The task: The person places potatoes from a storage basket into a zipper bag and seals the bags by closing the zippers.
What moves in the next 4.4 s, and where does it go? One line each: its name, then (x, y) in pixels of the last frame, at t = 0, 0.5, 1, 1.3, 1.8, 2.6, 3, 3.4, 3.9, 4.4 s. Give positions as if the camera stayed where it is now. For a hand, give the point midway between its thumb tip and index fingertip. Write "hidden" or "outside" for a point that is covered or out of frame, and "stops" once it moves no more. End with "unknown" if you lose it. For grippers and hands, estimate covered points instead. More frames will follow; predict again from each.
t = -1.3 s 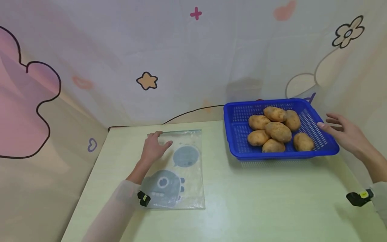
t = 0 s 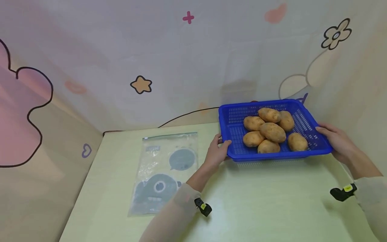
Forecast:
blue plastic basket: (273, 130) (261, 146) (259, 155) stops
large oval potato: (273, 132) (261, 146) (260, 156) stops
elongated potato: (269, 115) (258, 127) (257, 135) stops
knobbly potato: (253, 123) (241, 136) (240, 144) stops
smooth oval potato: (253, 139) (240, 153) (239, 163) stops
plump potato: (268, 147) (257, 164) (255, 175) stops
left hand: (227, 135) (212, 149) (210, 159) (211, 159) (212, 159) (211, 161) (202, 148) (184, 127) (178, 132) (176, 137)

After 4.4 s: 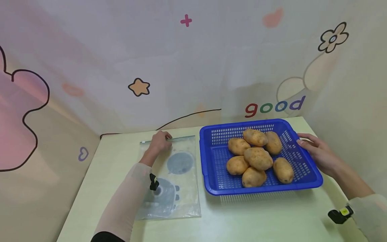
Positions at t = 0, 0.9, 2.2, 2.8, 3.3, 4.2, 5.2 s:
clear printed zipper bag: (167, 177) (164, 175) (196, 170) (195, 174) (196, 174) (195, 170) (192, 169)
left hand: (174, 139) (172, 136) (223, 147) (219, 136) (224, 139) (215, 130) (212, 134)
right hand: (292, 138) (293, 138) (293, 138) (292, 138) (292, 138) (290, 139) (233, 135)

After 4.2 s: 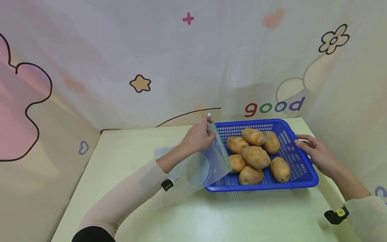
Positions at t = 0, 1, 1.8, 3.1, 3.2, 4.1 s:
clear printed zipper bag: (192, 166) (189, 165) (193, 162) (193, 156) (194, 156) (191, 160)
left hand: (214, 128) (211, 132) (203, 132) (182, 131) (184, 132) (192, 136)
right hand: (289, 139) (231, 133) (228, 138) (232, 136) (232, 136) (242, 137)

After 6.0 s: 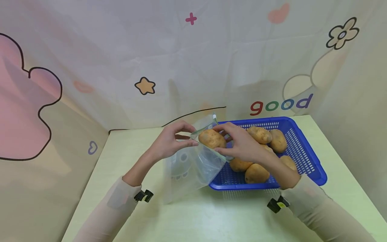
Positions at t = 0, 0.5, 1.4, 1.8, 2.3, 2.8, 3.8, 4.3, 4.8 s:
elongated potato: (259, 135) (259, 135) (259, 134) (258, 134) (258, 135) (249, 130) (209, 139) (206, 140) (189, 153)
right hand: (214, 139) (210, 139) (239, 137) (252, 132) (256, 134) (250, 131) (213, 139) stops

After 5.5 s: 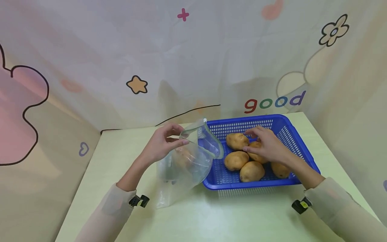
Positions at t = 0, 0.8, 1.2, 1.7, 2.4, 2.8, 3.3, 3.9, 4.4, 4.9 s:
elongated potato: (184, 156) (184, 158) (184, 158) (184, 160) (183, 162) (182, 164) (178, 172) stops
knobbly potato: (237, 141) (236, 142) (235, 138) (214, 135) (202, 141) (198, 142) (185, 155) stops
smooth oval potato: (236, 161) (236, 161) (236, 161) (236, 161) (236, 161) (236, 161) (236, 161) (236, 161) (236, 159) (225, 137)
right hand: (242, 140) (237, 139) (236, 136) (220, 134) (209, 140) (207, 140) (224, 143) (234, 154) (234, 154) (228, 134)

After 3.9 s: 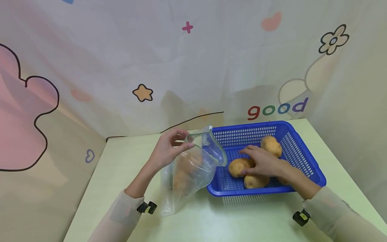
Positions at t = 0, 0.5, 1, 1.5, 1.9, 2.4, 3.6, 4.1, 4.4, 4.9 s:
smooth oval potato: (241, 167) (240, 164) (230, 141) (212, 142) (210, 145) (209, 152) (208, 152) (207, 152) (204, 154) (204, 154)
plump potato: (256, 179) (256, 179) (256, 179) (256, 179) (256, 179) (256, 179) (248, 172) (228, 142) (209, 139) (204, 140)
right hand: (238, 159) (238, 160) (232, 139) (214, 141) (212, 144) (213, 147) (244, 169) (230, 139) (212, 136) (205, 138)

